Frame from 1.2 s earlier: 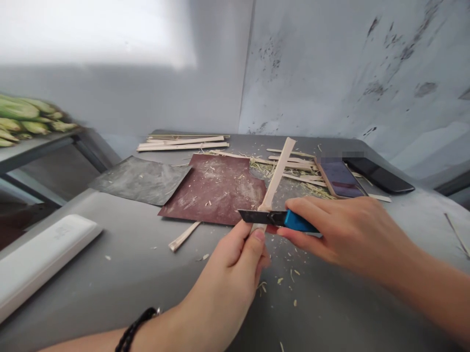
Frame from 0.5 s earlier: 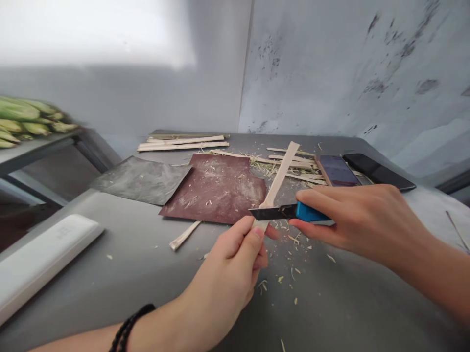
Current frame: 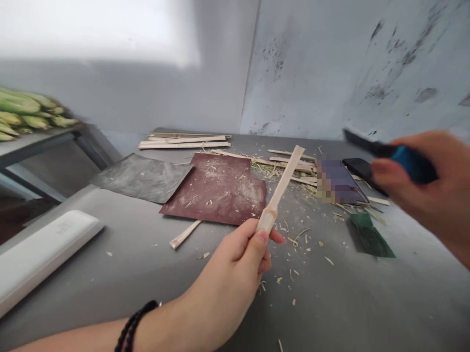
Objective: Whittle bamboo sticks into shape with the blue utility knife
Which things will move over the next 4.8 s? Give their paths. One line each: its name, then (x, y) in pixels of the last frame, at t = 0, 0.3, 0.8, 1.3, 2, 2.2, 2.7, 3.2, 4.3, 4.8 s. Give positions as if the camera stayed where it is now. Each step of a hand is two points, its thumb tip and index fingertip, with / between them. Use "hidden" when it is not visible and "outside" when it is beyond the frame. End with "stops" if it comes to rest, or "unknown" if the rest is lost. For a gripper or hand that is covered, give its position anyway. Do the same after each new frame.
blue utility knife: (395, 155) (297, 218) (298, 214) (369, 158) (297, 217) (311, 199) (297, 218) (295, 214) (298, 216) (293, 218)
flat bamboo stick: (275, 200) (276, 195) (276, 193) (275, 197) (277, 193) (279, 190) (275, 191) (270, 192) (273, 193) (275, 191)
left hand: (266, 227)/(278, 245) (274, 225)/(269, 247) (265, 223)/(273, 242) (263, 224)/(275, 245) (282, 225)/(268, 244) (284, 224)/(277, 243) (279, 223)/(260, 246) (281, 221)/(271, 241) (271, 225)/(270, 247) (273, 227)/(271, 250)
right hand: (371, 164)/(363, 152) (292, 221)/(303, 216) (295, 216)/(312, 217) (344, 171)/(346, 170) (292, 220)/(306, 216) (304, 205)/(316, 203) (292, 223)/(306, 218) (288, 217)/(303, 215) (292, 219)/(303, 216) (288, 220)/(301, 217)

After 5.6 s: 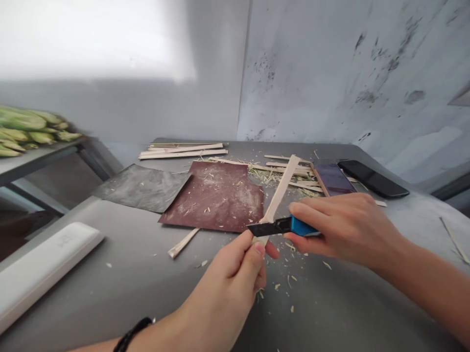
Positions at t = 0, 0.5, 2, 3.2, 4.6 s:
blue utility knife: (294, 225) (299, 227) (280, 229) (281, 227) (277, 229)
flat bamboo stick: (274, 204) (277, 205) (262, 198) stops
left hand: (270, 238)/(275, 258) (274, 237)/(275, 259) (273, 227)/(258, 254) (273, 224)/(254, 254) (283, 226)/(255, 258)
right hand: (289, 230)/(304, 223) (293, 230)/(310, 223) (275, 238)/(294, 238) (282, 227)/(301, 225) (268, 239)/(291, 237)

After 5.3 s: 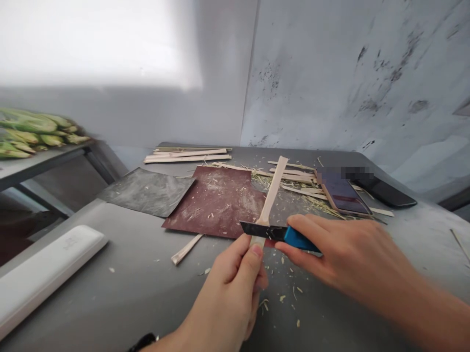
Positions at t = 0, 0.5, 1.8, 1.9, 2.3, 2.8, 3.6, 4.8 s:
blue utility knife: (289, 236) (330, 194) (291, 240) (291, 236) (317, 202) (293, 235) (290, 237) (282, 236)
flat bamboo stick: (268, 205) (269, 209) (269, 209) (270, 208) (275, 214) (273, 208) (268, 205) (260, 204)
left hand: (290, 233)/(259, 268) (280, 239)/(273, 256) (278, 243)/(259, 275) (276, 247)/(261, 274) (273, 245)/(274, 267) (278, 238)/(264, 265) (274, 238)/(261, 265) (270, 237)/(256, 258)
right hand: (280, 246)/(303, 244) (318, 206)/(333, 203) (282, 245)/(297, 241) (284, 244)/(298, 239) (318, 206)/(336, 203) (287, 241)/(299, 234) (284, 245)/(295, 237) (277, 247)/(294, 239)

